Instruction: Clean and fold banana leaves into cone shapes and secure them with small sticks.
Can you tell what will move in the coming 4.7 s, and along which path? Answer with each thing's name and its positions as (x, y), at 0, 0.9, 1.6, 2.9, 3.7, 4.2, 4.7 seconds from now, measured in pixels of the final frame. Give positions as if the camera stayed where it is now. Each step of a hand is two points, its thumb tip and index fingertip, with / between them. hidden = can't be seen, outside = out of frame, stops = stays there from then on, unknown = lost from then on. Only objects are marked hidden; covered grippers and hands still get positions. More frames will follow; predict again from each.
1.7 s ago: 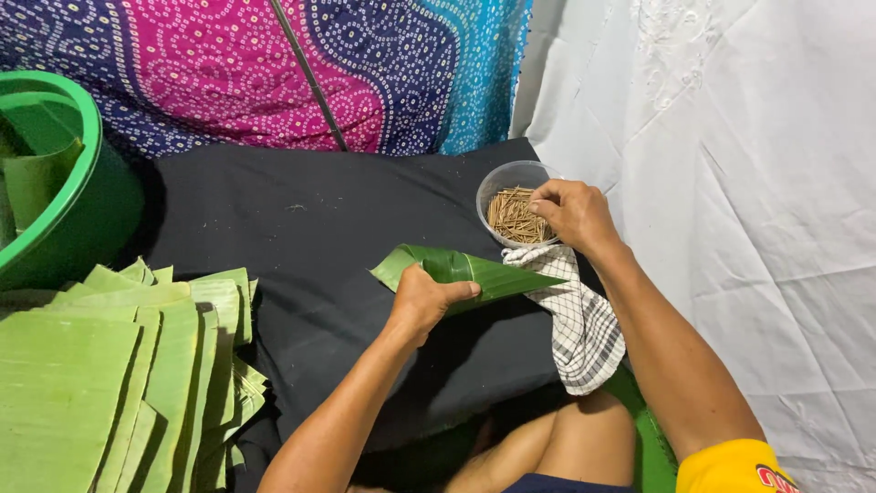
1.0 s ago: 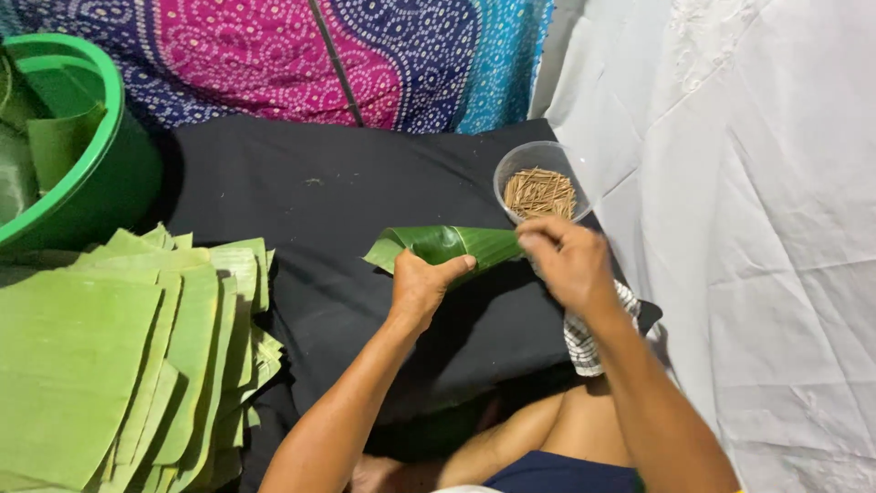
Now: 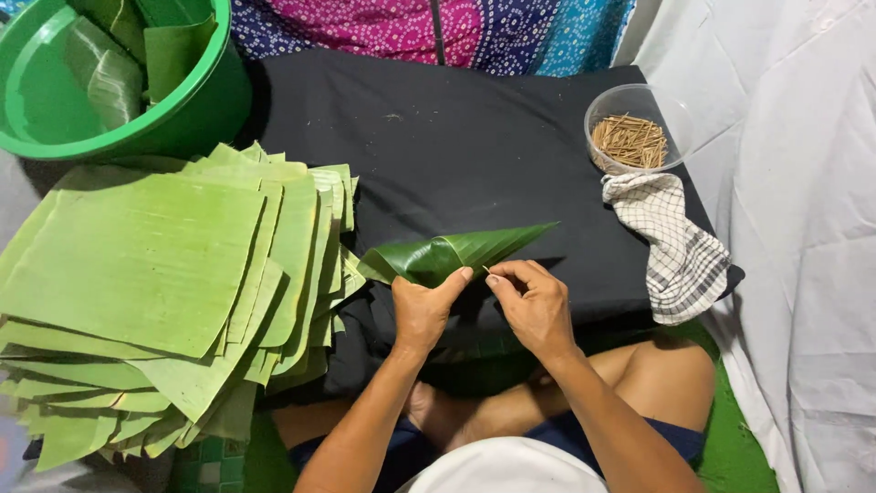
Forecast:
banana leaf cone: (452, 253) (450, 261) (459, 266) (448, 256) (465, 234) (449, 242) (461, 222)
small wooden stick: (487, 271) (478, 280) (486, 279) (476, 289) (485, 272) (466, 287) hidden
left hand: (466, 269)/(460, 268) (468, 282)/(461, 275) (465, 276)/(463, 271) (448, 256)/(452, 238) (398, 215)/(370, 184) (375, 214)/(406, 192) (468, 263)/(405, 227)
right hand: (493, 277)/(494, 270) (485, 279)/(490, 275) (494, 286)/(490, 277) (498, 295)/(491, 263) (508, 288)/(500, 261) (488, 301)/(482, 275) (485, 306)/(496, 268)

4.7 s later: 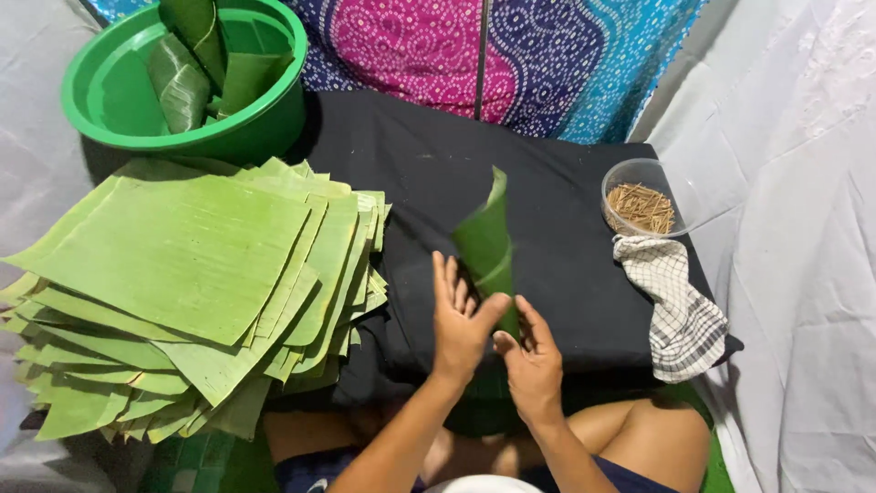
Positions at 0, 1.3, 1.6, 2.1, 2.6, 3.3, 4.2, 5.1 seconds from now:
banana leaf cone: (489, 253) (502, 241) (509, 247) (498, 251) (485, 278) (461, 307) (457, 259) (493, 278)
left hand: (492, 290)/(435, 253) (507, 297)/(464, 227) (518, 310)/(471, 228) (459, 282)/(460, 232) (452, 272)/(466, 251) (475, 293)/(453, 266) (473, 304)/(480, 266) (487, 300)/(492, 274)
right hand: (502, 335)/(515, 301) (527, 253)/(523, 243) (528, 260)/(526, 248) (533, 280)/(535, 257) (519, 325)/(516, 317) (469, 371)/(459, 360) (497, 335)/(504, 288) (513, 284)/(520, 251)

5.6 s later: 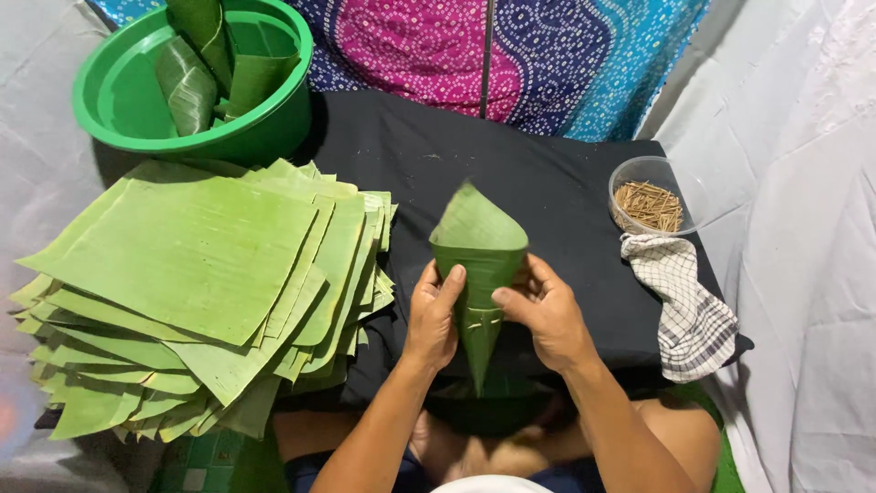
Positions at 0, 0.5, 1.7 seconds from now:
banana leaf cone: (479, 271) (464, 264) (306, 85)
left hand: (458, 270)/(468, 256) (438, 262)/(435, 241) (301, 174)/(265, 103)
right hand: (500, 293)/(500, 258) (485, 306)/(482, 271) (340, 171)/(324, 125)

